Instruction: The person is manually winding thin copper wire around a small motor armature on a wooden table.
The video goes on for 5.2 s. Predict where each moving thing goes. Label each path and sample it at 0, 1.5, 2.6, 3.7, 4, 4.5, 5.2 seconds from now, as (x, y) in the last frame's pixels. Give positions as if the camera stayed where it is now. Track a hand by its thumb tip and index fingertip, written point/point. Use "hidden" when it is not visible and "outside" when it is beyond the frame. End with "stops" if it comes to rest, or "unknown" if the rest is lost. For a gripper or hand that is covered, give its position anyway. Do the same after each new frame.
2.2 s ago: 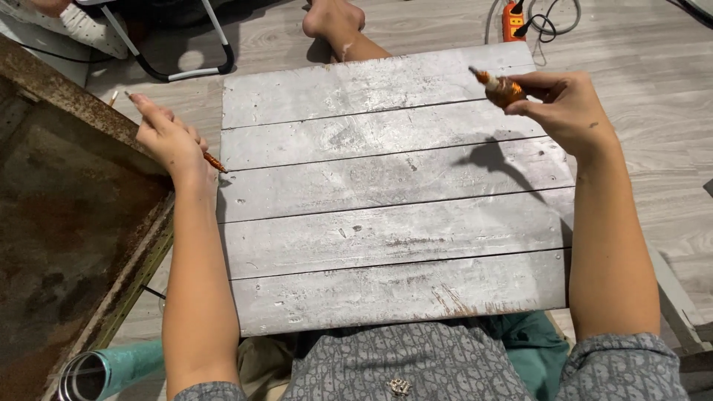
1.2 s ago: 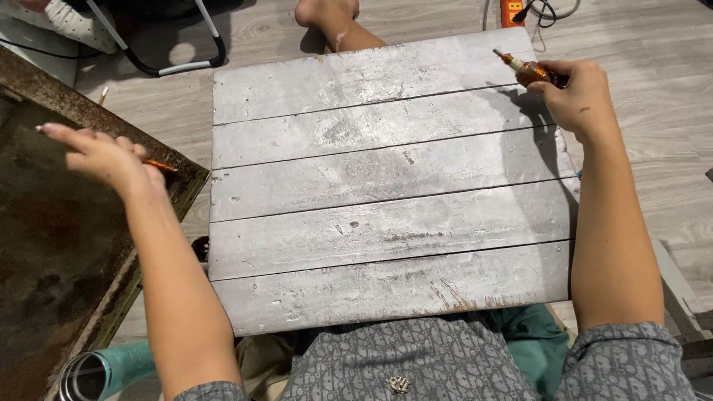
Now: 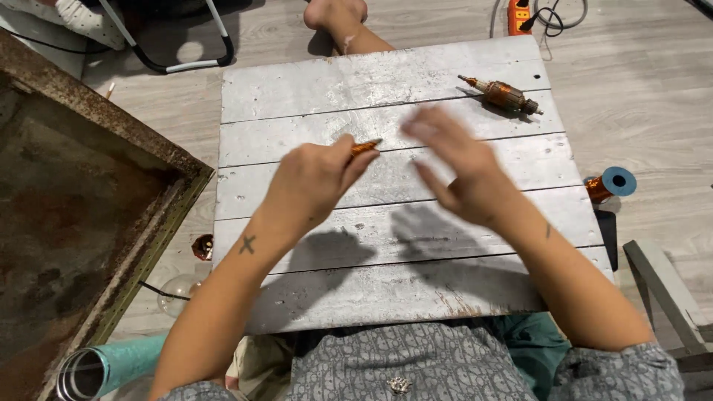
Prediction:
thin rod wrapped in copper wire: (348, 153) (230, 111) (320, 147) (363, 214) (358, 185) (369, 206) (354, 168)
left hand: (371, 156)/(348, 162) (229, 94)/(245, 138) (343, 142)/(325, 160) (379, 214)/(354, 224) (373, 189)/(349, 210) (378, 203)/(358, 227) (367, 171)/(351, 196)
right hand: (414, 160)/(405, 126) (453, 152)/(506, 169) (401, 175)/(393, 109) (399, 189)/(390, 194) (392, 196)/(387, 205) (400, 186)/(390, 189) (390, 199)/(388, 211)

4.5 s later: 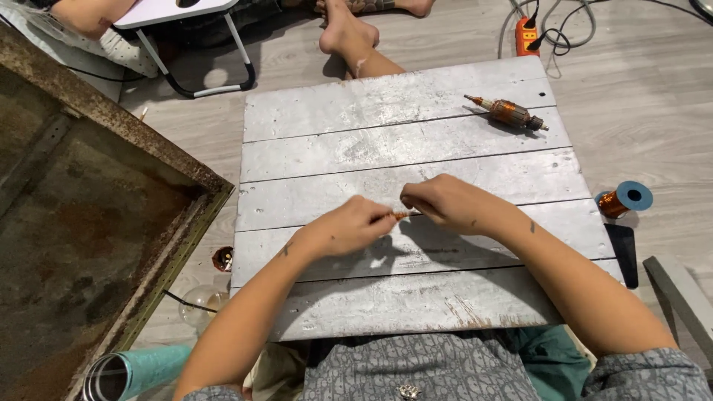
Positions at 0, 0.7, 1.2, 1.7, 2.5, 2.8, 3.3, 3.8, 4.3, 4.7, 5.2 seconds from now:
thin rod wrapped in copper wire: (383, 219) (370, 184) (376, 194) (374, 197) (374, 199) (368, 193) (353, 175) (352, 176) (370, 188) (378, 201) (383, 207)
left hand: (392, 217)/(373, 240) (382, 187)/(367, 211) (392, 195)/(372, 222) (385, 198)/(366, 223) (380, 198)/(368, 221) (388, 186)/(370, 214) (372, 163)/(353, 200) (369, 164)/(352, 200) (385, 178)/(366, 212) (394, 193)/(370, 225) (399, 199)/(374, 232)
right hand: (414, 201)/(404, 205) (404, 214)/(401, 226) (401, 209)/(396, 220) (400, 209)/(398, 220) (409, 204)/(406, 198) (397, 200)/(393, 191) (434, 157)/(420, 135) (419, 165)/(413, 160) (410, 168)/(410, 160) (412, 152)/(412, 143) (404, 166)/(404, 166)

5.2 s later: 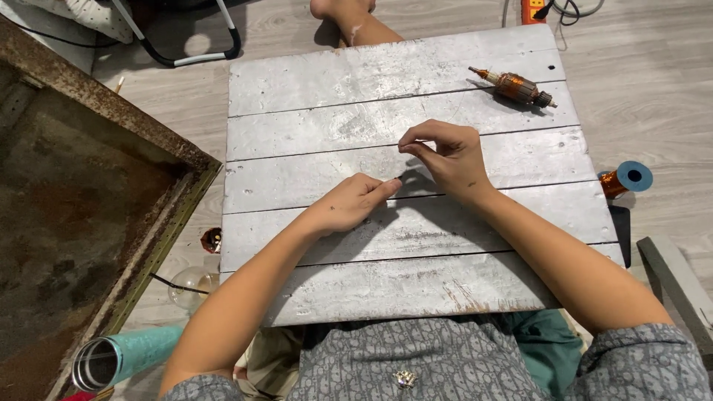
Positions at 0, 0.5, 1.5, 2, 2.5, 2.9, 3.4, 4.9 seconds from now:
thin rod wrapped in copper wire: (381, 188) (352, 165) (347, 155) (380, 200) (364, 172) (375, 207) (378, 199) (377, 219)
left hand: (398, 180)/(371, 214) (368, 158)/(351, 195) (367, 146)/(343, 183) (391, 205)/(365, 212) (381, 170)/(359, 194) (393, 208)/(363, 229) (393, 207)/(366, 218) (389, 223)/(361, 234)
right hand: (404, 144)/(404, 143) (435, 127)/(435, 135) (404, 175)/(401, 130) (404, 176)/(404, 181) (397, 183)/(399, 189) (406, 175)/(400, 179) (406, 179)/(406, 186) (402, 183)/(392, 184)

